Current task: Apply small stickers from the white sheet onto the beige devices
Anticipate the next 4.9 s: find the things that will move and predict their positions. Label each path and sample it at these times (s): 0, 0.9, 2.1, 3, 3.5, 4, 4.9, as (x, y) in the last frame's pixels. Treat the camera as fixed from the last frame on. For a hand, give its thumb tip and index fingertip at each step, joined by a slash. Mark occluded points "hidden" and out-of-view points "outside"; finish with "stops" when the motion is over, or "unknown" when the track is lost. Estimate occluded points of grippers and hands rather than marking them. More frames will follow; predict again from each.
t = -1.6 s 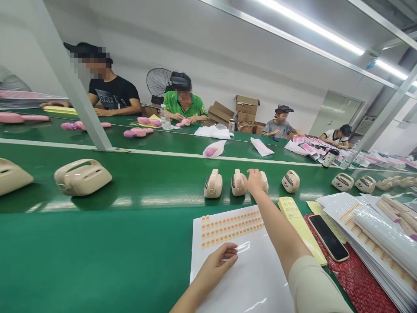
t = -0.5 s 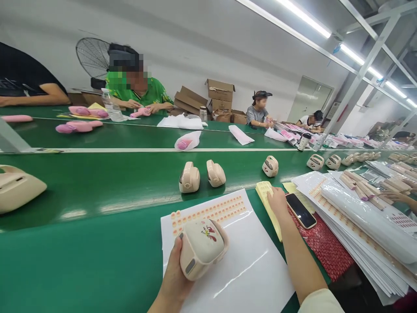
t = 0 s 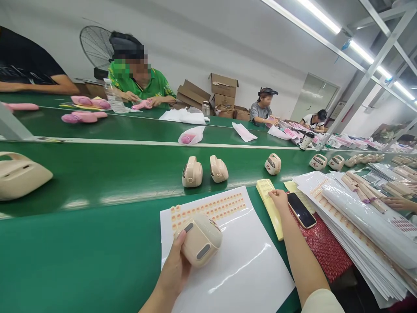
beige device with handle: (201, 240) (206, 234) (179, 232) (136, 227) (143, 226) (148, 229) (151, 229)
left hand: (187, 224)/(197, 218) (195, 227)/(190, 217) (151, 230)/(166, 216) (89, 245)/(120, 214) (101, 242)/(135, 210) (114, 240)/(140, 212) (119, 242)/(146, 212)
right hand: (269, 192)/(270, 195) (209, 228)/(215, 228) (276, 185)/(276, 186) (184, 205)/(181, 206) (172, 206)/(176, 207) (167, 215)/(171, 216) (176, 212)/(173, 210)

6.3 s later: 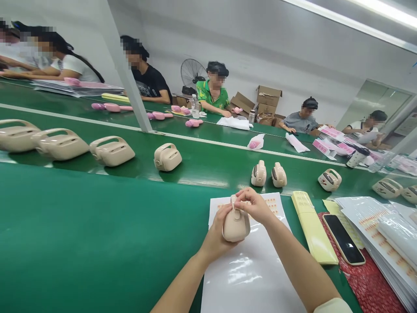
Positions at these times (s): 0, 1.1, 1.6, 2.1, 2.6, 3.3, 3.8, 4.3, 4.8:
beige device with handle: (235, 223) (240, 227) (242, 226) (245, 230) (237, 223) (232, 173) (225, 168) (240, 170) (240, 170)
beige device with handle: (259, 174) (259, 174) (259, 174) (259, 174) (259, 174) (259, 174) (259, 174) (275, 176) (257, 207)
left hand: (238, 240)/(231, 208) (241, 239)/(238, 211) (242, 239)/(238, 212) (241, 240)/(235, 210) (216, 212)/(233, 208) (258, 251)/(260, 248) (254, 255)/(258, 256) (254, 251)/(256, 252) (239, 227)/(240, 213)
right hand: (234, 202)/(238, 203) (244, 218)/(241, 220) (239, 224)/(244, 200) (255, 201)/(246, 200) (245, 229)/(241, 206) (243, 170)/(247, 172) (223, 168)/(224, 167) (277, 173)/(279, 170) (261, 203)/(258, 205)

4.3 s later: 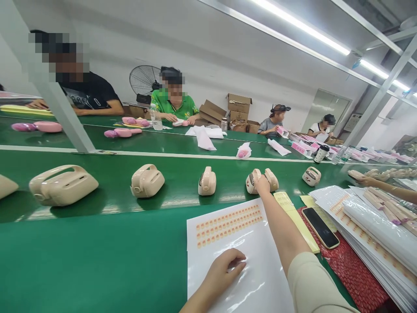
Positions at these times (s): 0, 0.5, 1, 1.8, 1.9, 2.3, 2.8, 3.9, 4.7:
beige device with handle: (253, 182) (237, 218) (227, 243) (229, 246) (228, 246) (225, 248) (222, 243) (217, 240) (159, 238)
left hand: (243, 263)/(246, 263) (224, 242)/(223, 226) (203, 242)/(208, 226) (206, 240)/(216, 226) (205, 240)/(216, 226) (204, 235)/(214, 227) (211, 235)/(210, 226) (198, 231)/(209, 223) (122, 251)/(153, 220)
right hand: (256, 177)/(259, 174) (245, 210)/(242, 213) (292, 199)/(290, 197) (291, 203)/(291, 205) (291, 203)/(291, 205) (283, 196)/(282, 201) (232, 236)/(233, 241) (292, 192)/(290, 195) (219, 215)/(217, 209)

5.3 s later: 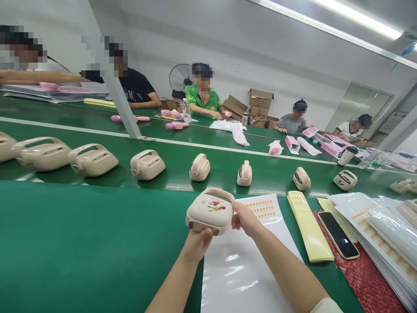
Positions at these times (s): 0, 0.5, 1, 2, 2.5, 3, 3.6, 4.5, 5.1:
beige device with handle: (210, 213) (220, 222) (151, 234) stops
white sheet of orange stickers: (249, 254) (249, 254) (248, 249) (245, 258) (246, 265) (248, 264) (263, 271) (255, 273) (258, 271)
left hand: (208, 228)/(210, 208) (222, 234)/(214, 208) (163, 244)/(131, 234) (228, 207)/(222, 210) (251, 222)/(254, 204) (261, 232)/(255, 202) (263, 230)/(262, 202) (260, 235)/(256, 230) (252, 229)/(251, 219)
right hand: (231, 197)/(226, 211) (245, 204)/(240, 202) (270, 202)/(275, 196) (276, 213)/(271, 206) unknown

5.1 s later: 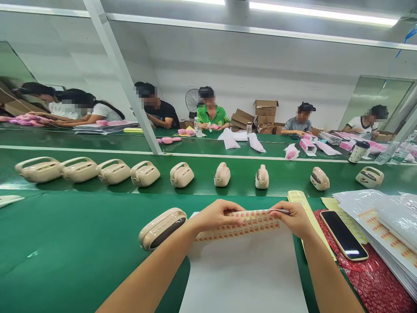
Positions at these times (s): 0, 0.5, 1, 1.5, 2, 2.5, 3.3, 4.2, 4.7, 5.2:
beige device with handle: (162, 229) (162, 229) (162, 229) (162, 229) (162, 229) (162, 229) (162, 229) (162, 229) (162, 229) (174, 228)
white sheet of orange stickers: (244, 264) (241, 269) (244, 271) (252, 270) (252, 265) (247, 260) (246, 256) (242, 256) stops
left hand: (243, 226)/(246, 218) (249, 223)/(242, 232) (244, 226)/(243, 229) (234, 226)/(232, 226) (223, 212)/(214, 215) (222, 202)/(208, 211) (246, 225)/(245, 212) (233, 223)/(229, 209) unknown
right hand: (268, 212)/(267, 216) (263, 222)/(263, 224) (266, 222)/(266, 228) (273, 220)/(274, 226) (280, 213)/(291, 220) (283, 199)/(282, 205) (261, 215)/(262, 206) (272, 212)/(271, 207) (276, 211)/(267, 205) (272, 201)/(269, 201)

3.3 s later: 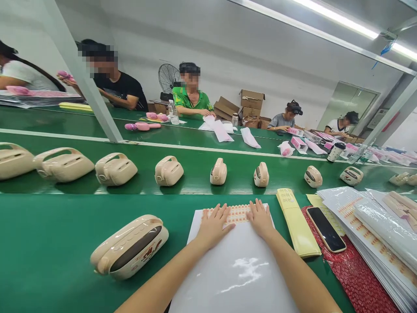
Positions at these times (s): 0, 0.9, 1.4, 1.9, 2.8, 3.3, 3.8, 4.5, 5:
beige device with handle: (130, 247) (130, 247) (130, 247) (139, 241) (210, 217) (210, 219) (210, 220) (213, 224) (206, 224)
left hand: (233, 224)/(232, 210) (219, 223)/(214, 208) unknown
right hand: (248, 212)/(249, 203) (259, 209)/(258, 203) (263, 208)/(255, 201) (260, 198)/(257, 198) (241, 196)/(244, 188) (227, 214)/(228, 218) (231, 212)/(226, 219) (225, 214)/(226, 201) (225, 218)/(223, 205)

